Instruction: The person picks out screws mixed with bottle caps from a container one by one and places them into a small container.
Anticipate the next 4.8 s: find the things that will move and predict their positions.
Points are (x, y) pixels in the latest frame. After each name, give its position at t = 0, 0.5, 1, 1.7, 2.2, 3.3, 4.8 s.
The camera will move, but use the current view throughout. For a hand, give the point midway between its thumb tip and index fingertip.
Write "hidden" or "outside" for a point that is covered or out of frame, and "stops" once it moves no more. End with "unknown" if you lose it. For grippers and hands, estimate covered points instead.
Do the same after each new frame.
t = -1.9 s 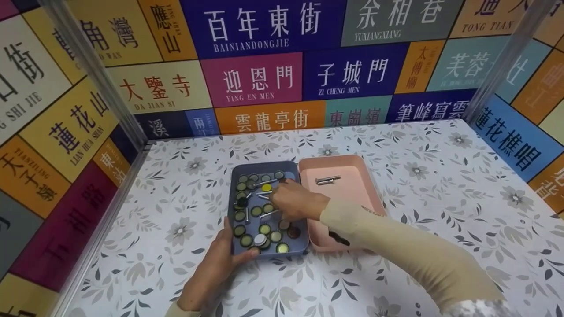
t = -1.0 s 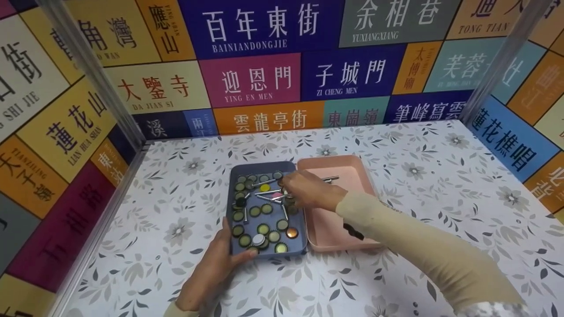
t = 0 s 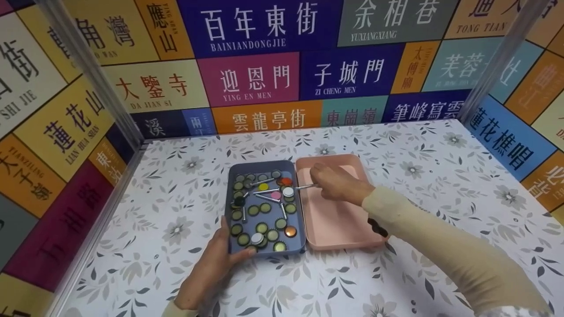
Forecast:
silver screw: (306, 187) (315, 187) (320, 186) (321, 187) (322, 186) stops
right hand: (325, 183) (334, 184) (338, 181) (339, 178) (341, 179) (331, 181) (300, 191)

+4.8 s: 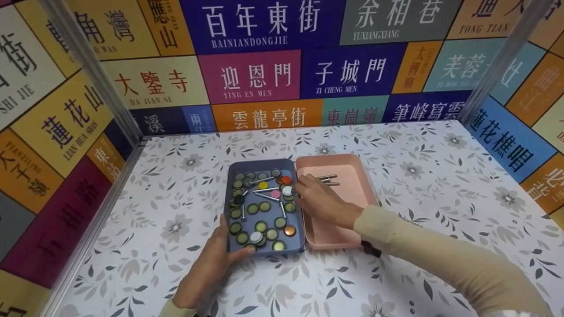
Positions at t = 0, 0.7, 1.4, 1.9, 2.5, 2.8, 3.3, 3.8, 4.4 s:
short silver screw: (283, 210) (283, 210) (282, 206) (282, 205) hidden hidden hidden (279, 194) (287, 187)
right hand: (299, 190) (290, 198) (291, 206) (291, 206) (291, 208) (292, 207) (294, 193) (295, 187) (301, 182)

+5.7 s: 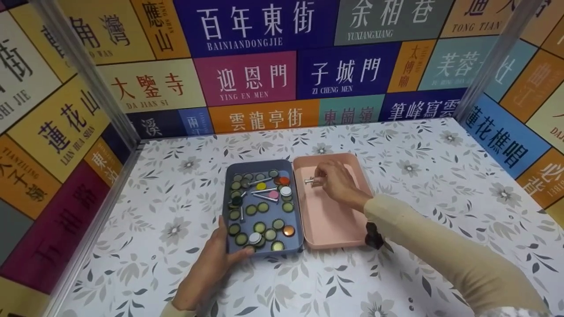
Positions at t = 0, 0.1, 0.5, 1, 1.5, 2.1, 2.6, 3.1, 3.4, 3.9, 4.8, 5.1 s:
short silver screw: (311, 180) (314, 180) (317, 182) (318, 183) (318, 185) stops
right hand: (324, 176) (326, 175) (328, 175) (330, 177) (330, 180) (330, 180) (329, 182) (328, 183) (328, 182) (325, 179) (306, 173) (301, 175)

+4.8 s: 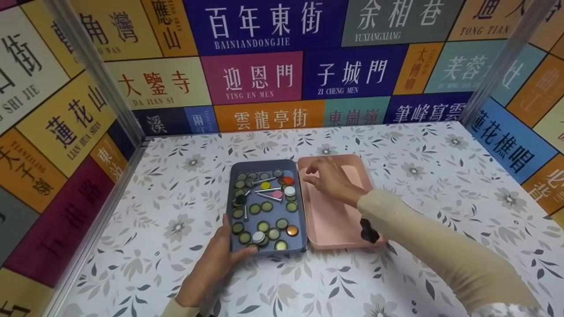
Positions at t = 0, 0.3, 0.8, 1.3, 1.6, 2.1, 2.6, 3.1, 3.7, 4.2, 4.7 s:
right hand: (311, 173) (306, 175) (294, 177) (287, 182) (283, 184) (282, 189) (282, 194) (283, 196) stops

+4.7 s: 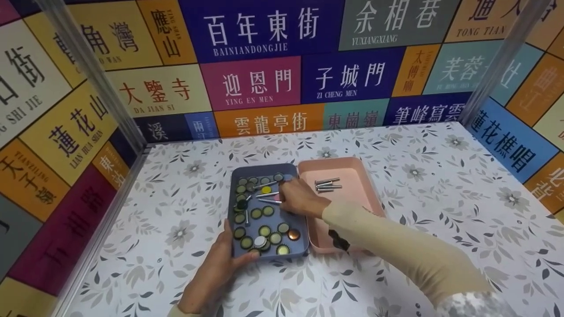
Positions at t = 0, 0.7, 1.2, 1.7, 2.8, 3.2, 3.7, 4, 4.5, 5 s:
long silver screw: (270, 201) (271, 202) (274, 197) (284, 195) (306, 185) (315, 185) (326, 189) (330, 191) stops
right hand: (288, 200) (289, 199) (294, 191) (305, 187) (323, 181) (334, 181) (342, 186) (345, 187) stops

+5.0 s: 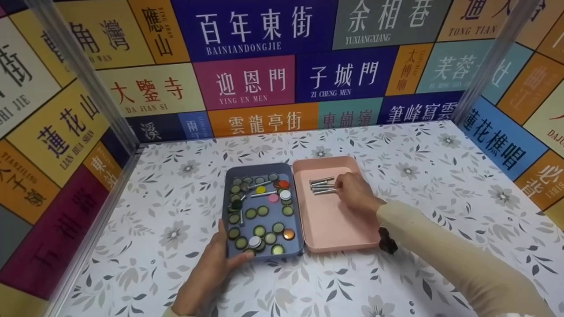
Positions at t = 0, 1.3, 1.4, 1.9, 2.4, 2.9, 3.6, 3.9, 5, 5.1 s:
right hand: (343, 187) (334, 186) (332, 186) (317, 186) (305, 186) (291, 191) (274, 200) (269, 203) (255, 213) (255, 215)

